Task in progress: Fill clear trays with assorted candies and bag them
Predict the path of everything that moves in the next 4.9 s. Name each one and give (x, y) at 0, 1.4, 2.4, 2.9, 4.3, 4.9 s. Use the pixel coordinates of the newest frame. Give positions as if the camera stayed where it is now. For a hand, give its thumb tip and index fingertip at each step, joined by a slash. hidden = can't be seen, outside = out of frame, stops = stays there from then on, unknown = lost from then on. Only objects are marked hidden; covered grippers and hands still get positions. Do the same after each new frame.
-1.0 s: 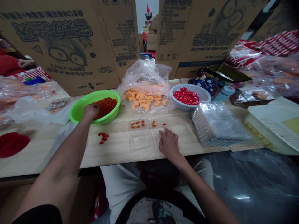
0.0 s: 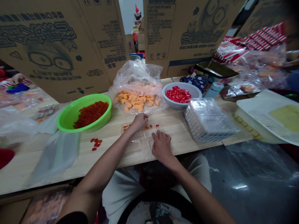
left hand: (146, 119)/(148, 119) (151, 121)/(152, 121) (149, 123)/(151, 123) (155, 116)/(154, 116) (95, 114)/(100, 110) (60, 157)/(38, 163)
right hand: (155, 144)/(152, 134) (156, 144)/(152, 134) (155, 145)/(152, 134) (155, 145)/(152, 134) (159, 134)/(152, 128) (157, 134)/(153, 129)

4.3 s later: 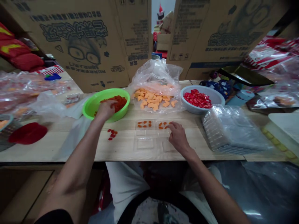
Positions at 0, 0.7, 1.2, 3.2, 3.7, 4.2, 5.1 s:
left hand: (115, 106)/(119, 103) (80, 140)/(64, 142) unknown
right hand: (172, 134)/(165, 127) (170, 135)/(166, 129) (173, 133)/(169, 127) (183, 100)/(187, 94) (191, 96)/(195, 97) unknown

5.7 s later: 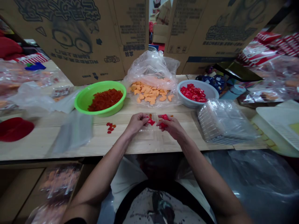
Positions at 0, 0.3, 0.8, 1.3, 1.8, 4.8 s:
red candy packet: (163, 126) (171, 124) (167, 125) (163, 122) (164, 126) (164, 122)
red candy packet: (164, 117) (174, 116) (175, 118) (184, 123) (175, 120) (176, 123)
left hand: (151, 120)/(150, 120) (147, 129)/(152, 128) (168, 128)/(167, 123) (164, 124)/(166, 121) (163, 121)/(163, 122) (154, 87)/(154, 88)
right hand: (160, 121)/(158, 117) (170, 120)/(168, 117) (173, 121)/(171, 119) (185, 123)/(183, 124) (179, 121)/(175, 121) (156, 87)/(157, 85)

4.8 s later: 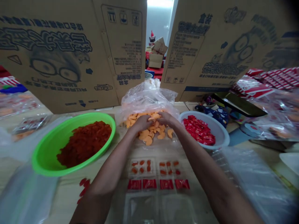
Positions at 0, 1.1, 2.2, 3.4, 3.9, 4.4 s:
handful of orange mango-shaped candies: (149, 121) (146, 207) (137, 199) stops
handful of orange mango-shaped candies: (156, 118) hidden (206, 206) (180, 203) stops
clear plastic lid: hidden hidden hidden hidden outside (280, 203)
left hand: (153, 122)/(153, 122) outside (140, 138)/(140, 134) (199, 215)/(199, 193) (237, 168)/(226, 164) (251, 195)/(241, 188)
right hand: (156, 121)/(156, 118) (163, 212)/(159, 201) (210, 213)/(203, 196) (230, 199)/(217, 187) outside unknown

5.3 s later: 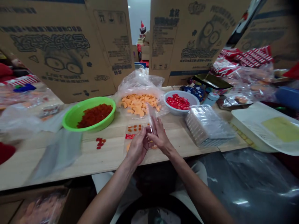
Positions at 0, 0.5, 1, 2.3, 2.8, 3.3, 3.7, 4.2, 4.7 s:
clear compartment tray: (153, 137) (153, 137) (153, 137) (153, 137) (153, 137) (153, 137) (153, 137) (155, 135) (168, 135)
clear plastic lid: (152, 120) (142, 130) (139, 131) (143, 129) (153, 129) (138, 135) (136, 136) (130, 140) (119, 145)
clear plastic lid: (153, 120) (146, 130) (152, 131) (150, 132) (156, 130) (159, 135) (157, 135) (155, 135) (167, 134)
left hand: (147, 127)/(153, 129) (145, 134)/(144, 132) (142, 135)/(142, 136) (151, 136)/(150, 134) (146, 130)/(145, 129) (147, 135)/(147, 137) (141, 138)/(140, 130) (147, 147)/(146, 137) (68, 160)/(63, 158)

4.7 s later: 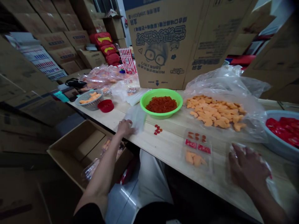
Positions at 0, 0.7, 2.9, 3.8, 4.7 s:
clear compartment tray: (197, 151) (197, 151) (215, 157) (212, 173) (194, 157)
bunch of small orange-red gummies: (238, 148) (247, 151) stops
red candy packet: (191, 144) hidden (209, 148) (203, 163) (188, 155)
red candy packet: (204, 149) (204, 149) (224, 152) (216, 163) (198, 156)
handful of orange mango-shaped candies: (195, 159) hidden (214, 167) (212, 185) (192, 171)
clear plastic lid: (197, 150) (197, 150) (218, 157) (218, 174) (197, 157)
small clear plastic bag: (132, 120) (166, 131) (185, 136) (210, 145) (191, 147)
left hand: (135, 127)/(133, 124) (170, 145)/(168, 147) (173, 138)/(182, 132) (187, 154)/(216, 154) (194, 186)/(196, 160)
right hand: (230, 153)/(231, 145) (175, 149)/(168, 137) (221, 148)/(220, 145) (218, 155)/(216, 151) (207, 159)/(204, 152)

